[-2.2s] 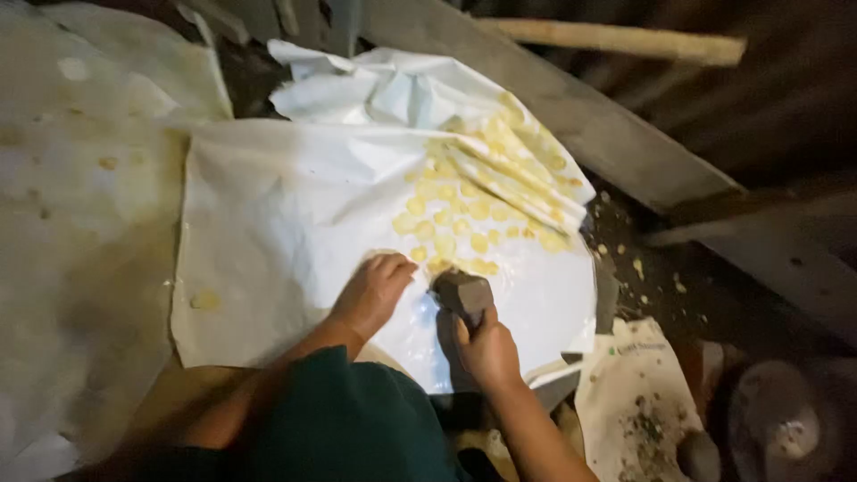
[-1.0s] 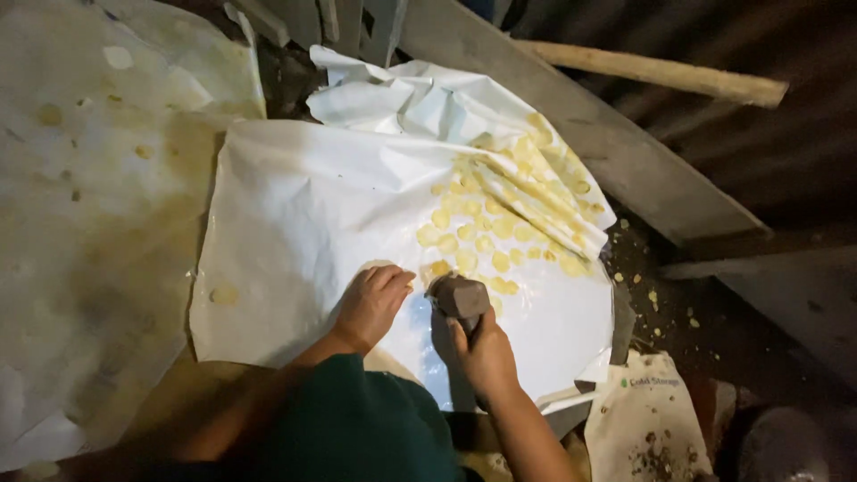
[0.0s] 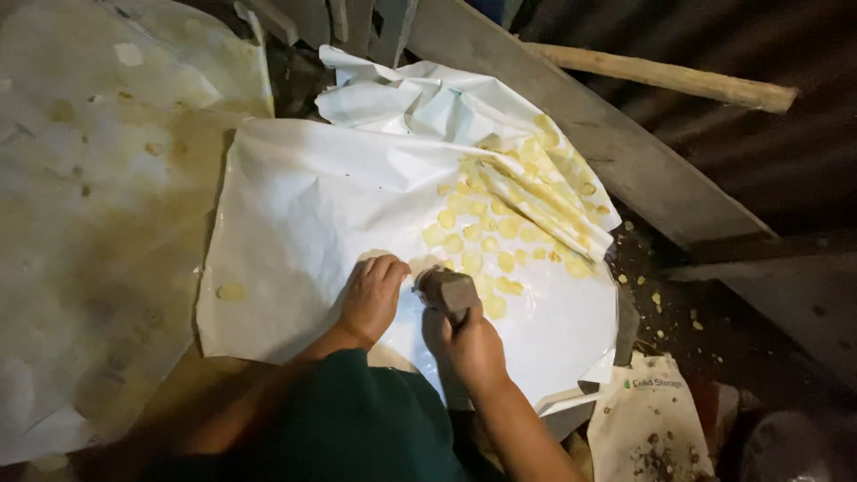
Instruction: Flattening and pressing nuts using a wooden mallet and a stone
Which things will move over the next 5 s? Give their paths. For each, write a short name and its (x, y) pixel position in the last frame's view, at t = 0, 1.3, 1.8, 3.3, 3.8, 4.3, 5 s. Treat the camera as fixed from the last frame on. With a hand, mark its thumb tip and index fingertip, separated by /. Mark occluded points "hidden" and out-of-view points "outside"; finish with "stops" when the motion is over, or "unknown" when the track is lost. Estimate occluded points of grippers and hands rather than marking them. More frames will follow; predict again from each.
dark wooden-handled mallet: (451, 296) (437, 280) (438, 277) (440, 289) (543, 343) (573, 373) (573, 373)
cream Cold Storage cloth bag: (649, 426) (649, 426) (649, 426) (649, 426) (649, 426) (649, 426) (638, 472)
left hand: (407, 282)/(410, 276) (391, 294)/(391, 273) (390, 298)/(398, 288) (401, 334)/(403, 308) (356, 366)/(378, 363) (451, 338)/(492, 329) (590, 380)/(587, 363)
right hand: (449, 323)/(464, 322) (435, 305)/(455, 298) (434, 303)/(456, 298) (437, 319)/(456, 310) (524, 364)/(545, 356) (677, 468)/(672, 447) outside

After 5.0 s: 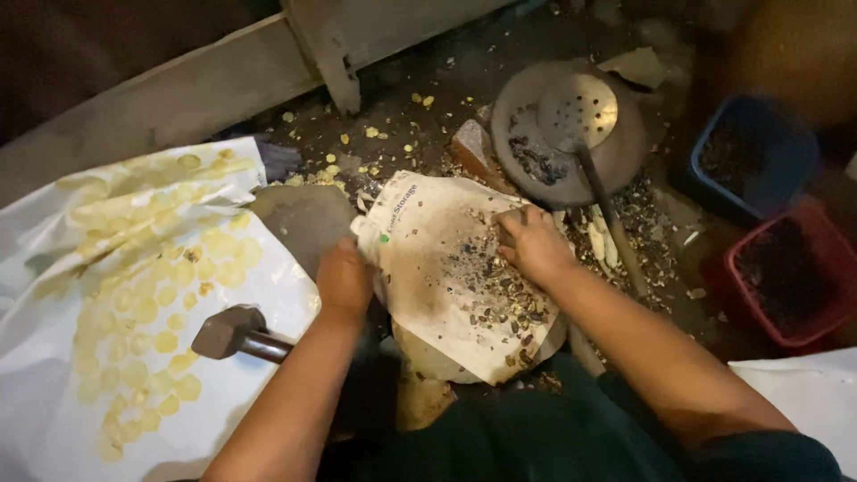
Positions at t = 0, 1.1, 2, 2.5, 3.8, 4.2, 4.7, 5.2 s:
round grey stone: (512, 225) hidden (493, 310) stops
perforated metal ladle: (578, 112) (578, 112) (570, 141) (579, 142) (554, 128) (581, 112) stops
bamboo blowpipe: hidden hidden (590, 350) (590, 350) (590, 350) (590, 350) (642, 382) (754, 337)
left hand: (369, 262)/(354, 255) (352, 272)/(336, 255) (457, 288)/(449, 284) (453, 287)/(449, 285) (452, 287)/(447, 285) (566, 374)/(581, 368) (470, 416)/(463, 423) (477, 391)/(469, 387)
right hand: (500, 253)/(502, 222) (491, 327)/(476, 287) (658, 247)/(651, 236) (658, 262)/(660, 229) (644, 276)/(640, 245) (612, 275)/(606, 272) (597, 359)/(610, 343) (662, 357)/(663, 320)

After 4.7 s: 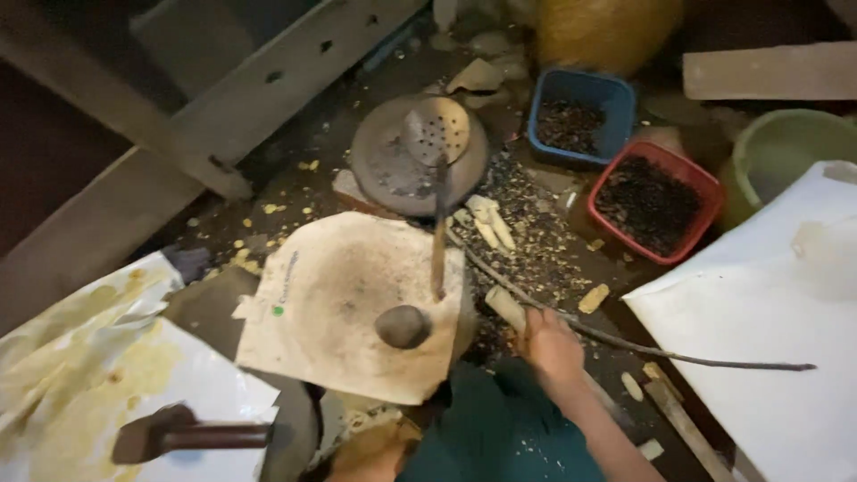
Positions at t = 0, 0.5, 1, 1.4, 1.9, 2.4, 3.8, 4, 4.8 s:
perforated metal ladle: (437, 131) (437, 131) (437, 131) (437, 131) (437, 131) (437, 131) (389, 98) (389, 102) (430, 71)
bamboo blowpipe: (542, 341) (501, 276) (484, 235) (482, 235) (471, 232) (474, 235) (474, 247) (473, 246) (562, 262)
left hand: (406, 430)/(409, 439) (420, 405)/(409, 404) (413, 405)/(398, 398) (418, 389)/(392, 393) (449, 350)/(455, 353) (394, 234)/(409, 258) (352, 259)/(340, 262) (354, 259)/(343, 264) (424, 284)/(419, 286)
right hand: (520, 334)/(529, 316) (491, 314)/(482, 283) (486, 271)/(470, 257) (481, 269)/(468, 254) (479, 261)/(460, 256) (482, 262)/(465, 258) (483, 261)/(467, 260) (482, 260)/(468, 258) (402, 247)/(411, 249)

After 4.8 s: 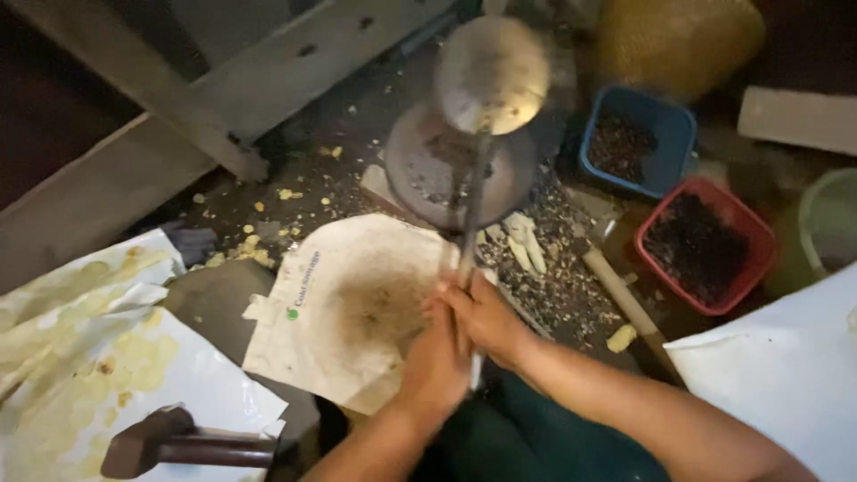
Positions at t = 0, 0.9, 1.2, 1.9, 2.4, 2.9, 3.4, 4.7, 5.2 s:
perforated metal ladle: (491, 76) (456, 153) (458, 145) (455, 165) (480, 146) (460, 129) (438, 167) (478, 126) (441, 162)
left hand: (467, 321)/(457, 318) (439, 382)/(435, 341) (403, 333)/(394, 326) (408, 342)/(398, 337) (407, 341)/(399, 339) (405, 339)/(397, 338) (407, 339)/(398, 338) (394, 326)/(388, 315) (401, 344)/(394, 337)
right hand: (444, 274)/(447, 271) (554, 280)/(556, 251) (561, 275)/(556, 246) (562, 256)/(560, 243) (579, 253)/(580, 237) (562, 268)/(561, 235) (549, 260)/(542, 249) (581, 253)/(580, 225) (556, 266)/(557, 253)

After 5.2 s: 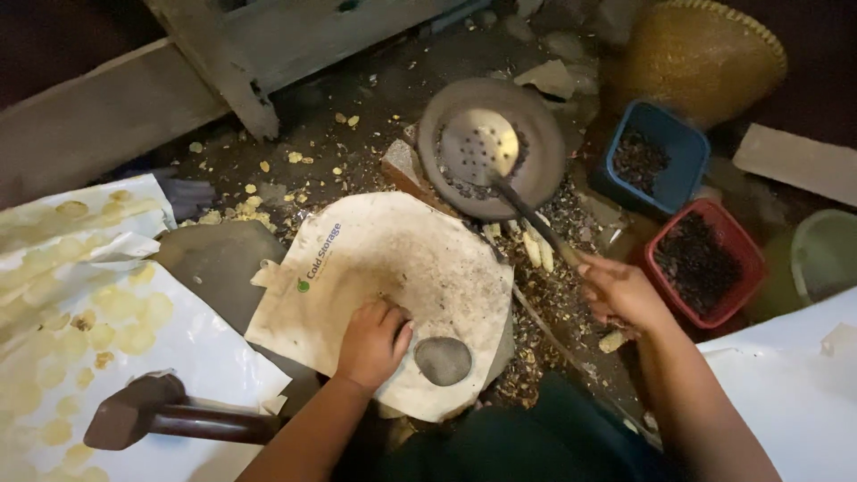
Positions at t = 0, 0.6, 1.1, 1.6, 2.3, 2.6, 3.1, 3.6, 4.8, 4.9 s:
round grey stone: (442, 360) (442, 360) (442, 360) (442, 360) (442, 360) (442, 360) (442, 360) (442, 360) (395, 322) (404, 316)
perforated metal ladle: (479, 146) (489, 141) (499, 146) (488, 145) (480, 151) (485, 139) (483, 148) (446, 197) (481, 124) (481, 124)
left hand: (413, 326)/(405, 318) (414, 323)/(404, 318) (414, 321)/(403, 317) (416, 321)/(402, 319) (393, 282)/(385, 265) (410, 311)/(401, 295) (414, 310)/(402, 291) (422, 312)/(394, 263) (375, 326)/(373, 302) (388, 328)/(380, 306)
right hand: (580, 266)/(578, 254) (581, 283)/(581, 257) (584, 275)/(583, 260) (580, 274)/(576, 258) (578, 274)/(577, 263) (581, 274)/(580, 263) (585, 286)/(589, 271) (627, 331)/(622, 308) (397, 340)/(397, 302) (400, 338)/(402, 302)

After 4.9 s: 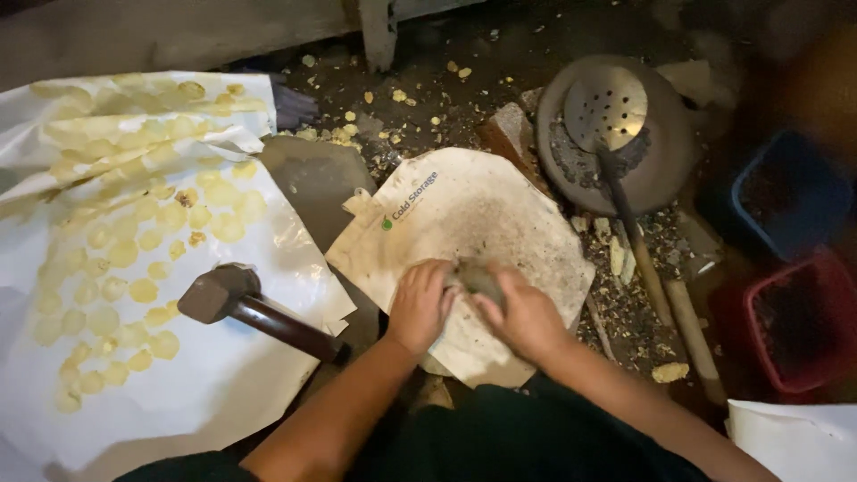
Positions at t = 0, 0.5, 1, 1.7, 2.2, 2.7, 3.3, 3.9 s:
dark wooden-handled mallet: (241, 305) (241, 305) (241, 305) (241, 305) (241, 305) (260, 293) (278, 212) (261, 210)
round grey stone: (479, 283) (493, 264) (483, 272) (504, 286) stops
left hand: (455, 290)/(452, 267) (466, 294)/(461, 276) (463, 290)/(458, 273) (455, 273)/(458, 266) (277, 145)/(284, 137) (208, 215)/(218, 205) (242, 228)/(234, 192) (209, 266)/(182, 223)
right hand: (470, 303)/(480, 269) (483, 274)/(497, 252) (479, 286)/(491, 261) (493, 317)/(497, 267) (457, 303)/(452, 269) (278, 308)/(304, 292) (293, 235)/(326, 228) (271, 236)/(302, 223)

